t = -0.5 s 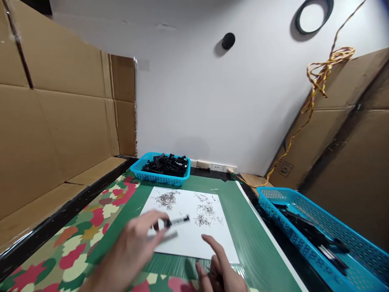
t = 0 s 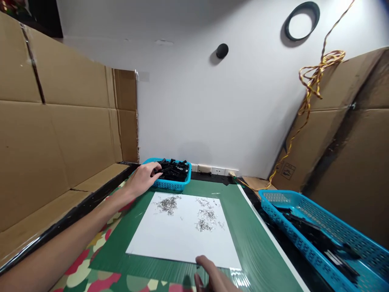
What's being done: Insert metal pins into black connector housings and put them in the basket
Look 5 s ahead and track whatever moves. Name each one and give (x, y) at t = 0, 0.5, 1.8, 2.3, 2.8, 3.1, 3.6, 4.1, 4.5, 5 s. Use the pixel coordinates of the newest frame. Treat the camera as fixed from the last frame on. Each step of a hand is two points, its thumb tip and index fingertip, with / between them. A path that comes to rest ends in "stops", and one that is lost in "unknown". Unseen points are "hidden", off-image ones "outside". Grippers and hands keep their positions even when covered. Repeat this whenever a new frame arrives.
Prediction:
black connector housing: (156, 171) (286, 224) hidden hidden hidden hidden hidden hidden hidden hidden
black connector housing: hidden hidden hidden (158, 158) (195, 251) (195, 245) (193, 263) (194, 248) stops
left hand: (164, 171)/(163, 170) (289, 229)/(288, 228) (166, 171)/(167, 167) (165, 163)/(165, 163) (190, 261)/(195, 261) (189, 252)/(197, 238) (179, 268)/(195, 254) (174, 261)/(194, 239) (177, 263)/(194, 235) (181, 249)/(192, 248)

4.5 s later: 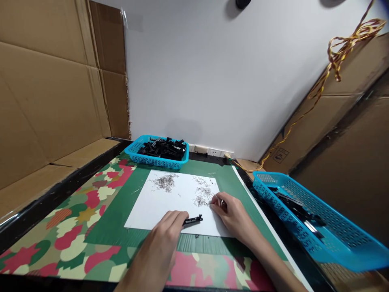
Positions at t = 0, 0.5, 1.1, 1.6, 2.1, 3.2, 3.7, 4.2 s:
black connector housing: (192, 221) (192, 222) (189, 222) (189, 223) (189, 223) (188, 220) (187, 219) (184, 223)
left hand: (176, 235)/(194, 212) (181, 224)/(191, 222) (175, 223)/(188, 219) (176, 222)/(188, 218) (175, 222)/(188, 218) (178, 221)/(189, 217) (180, 227)/(186, 224) (180, 229)/(188, 224)
right hand: (215, 202)/(213, 207) (216, 202)/(215, 207) (215, 205)/(214, 209) (218, 200)/(218, 203) (213, 204)/(215, 209) (209, 193)/(211, 201) (192, 207)/(198, 215) (186, 217)/(190, 226)

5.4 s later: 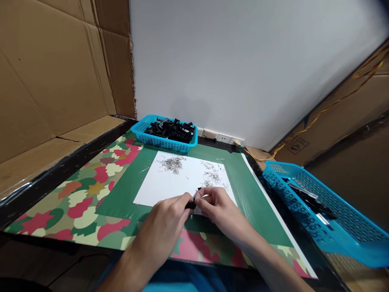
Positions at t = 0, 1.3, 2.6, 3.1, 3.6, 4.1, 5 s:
left hand: (187, 209)/(195, 207) (187, 208)/(191, 213) (183, 209)/(192, 212) (182, 211)/(190, 217) (183, 210)/(188, 220) (183, 210)/(189, 218) (186, 209)/(190, 217)
right hand: (194, 197)/(196, 208) (195, 202)/(195, 208) (198, 209)/(193, 213) (200, 214)/(198, 219) (199, 212)/(201, 215) (203, 214)/(201, 217) (200, 212)/(196, 215)

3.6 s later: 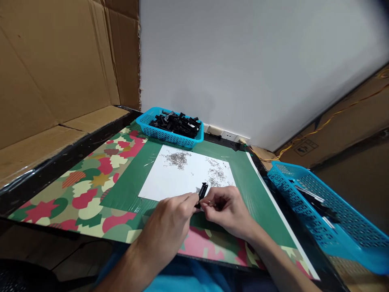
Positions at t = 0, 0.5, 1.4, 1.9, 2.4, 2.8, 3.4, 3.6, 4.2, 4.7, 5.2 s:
thin metal pin: (205, 204) (205, 204) (205, 202) (212, 191) (218, 179) (205, 195) (205, 203) (205, 205) (203, 203) (204, 183) (207, 178)
left hand: (189, 206)/(194, 216) (189, 206)/(195, 214) (192, 206)/(196, 213) (193, 206)/(199, 207) (194, 207)/(202, 211) (193, 207)/(201, 210) (193, 207)/(199, 212) (193, 207)/(199, 211) (193, 207)/(200, 209) (193, 206)/(198, 212) (192, 205)/(196, 216)
right hand: (205, 209)/(207, 212) (209, 211)/(207, 214) (207, 209)/(202, 212) (213, 190)/(205, 192) (215, 182)/(211, 192) (205, 197)/(203, 205) (211, 209)/(203, 210) (212, 209)/(205, 211) (208, 206)/(204, 209) (210, 183)/(202, 187) (199, 184)/(198, 194)

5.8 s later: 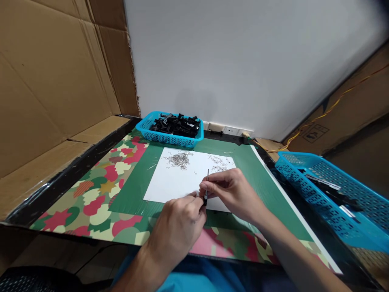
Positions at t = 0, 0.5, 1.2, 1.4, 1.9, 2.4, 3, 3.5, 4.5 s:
thin metal pin: (207, 176) (207, 178) (206, 187) (207, 193) (205, 183) (206, 176) (208, 177) (211, 180) (215, 181)
left hand: (197, 204)/(202, 215) (198, 205)/(202, 215) (198, 205)/(205, 209) (199, 205)/(206, 207) (198, 204)/(203, 213) stops
right hand: (200, 183)/(203, 197) (201, 185)/(206, 202) (209, 187)/(208, 198) (208, 194)/(209, 204) (207, 179)/(202, 188) (203, 182)/(207, 194) (203, 183)/(215, 200) (205, 185)/(213, 204) (210, 187)/(214, 206)

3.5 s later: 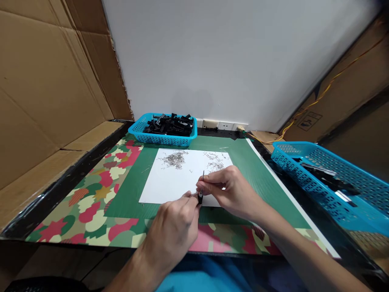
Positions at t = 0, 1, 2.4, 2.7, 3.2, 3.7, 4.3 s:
black connector housing: (199, 199) (200, 197) (200, 190) stops
thin metal pin: (203, 177) (207, 178) (204, 203) (206, 206) (202, 200) (200, 179) (208, 175)
right hand: (196, 182)/(207, 201) (201, 184)/(207, 203) (210, 205)/(204, 206) (207, 205)/(207, 208) (211, 203)/(203, 206) (205, 176)/(202, 183) (204, 181)/(204, 189)

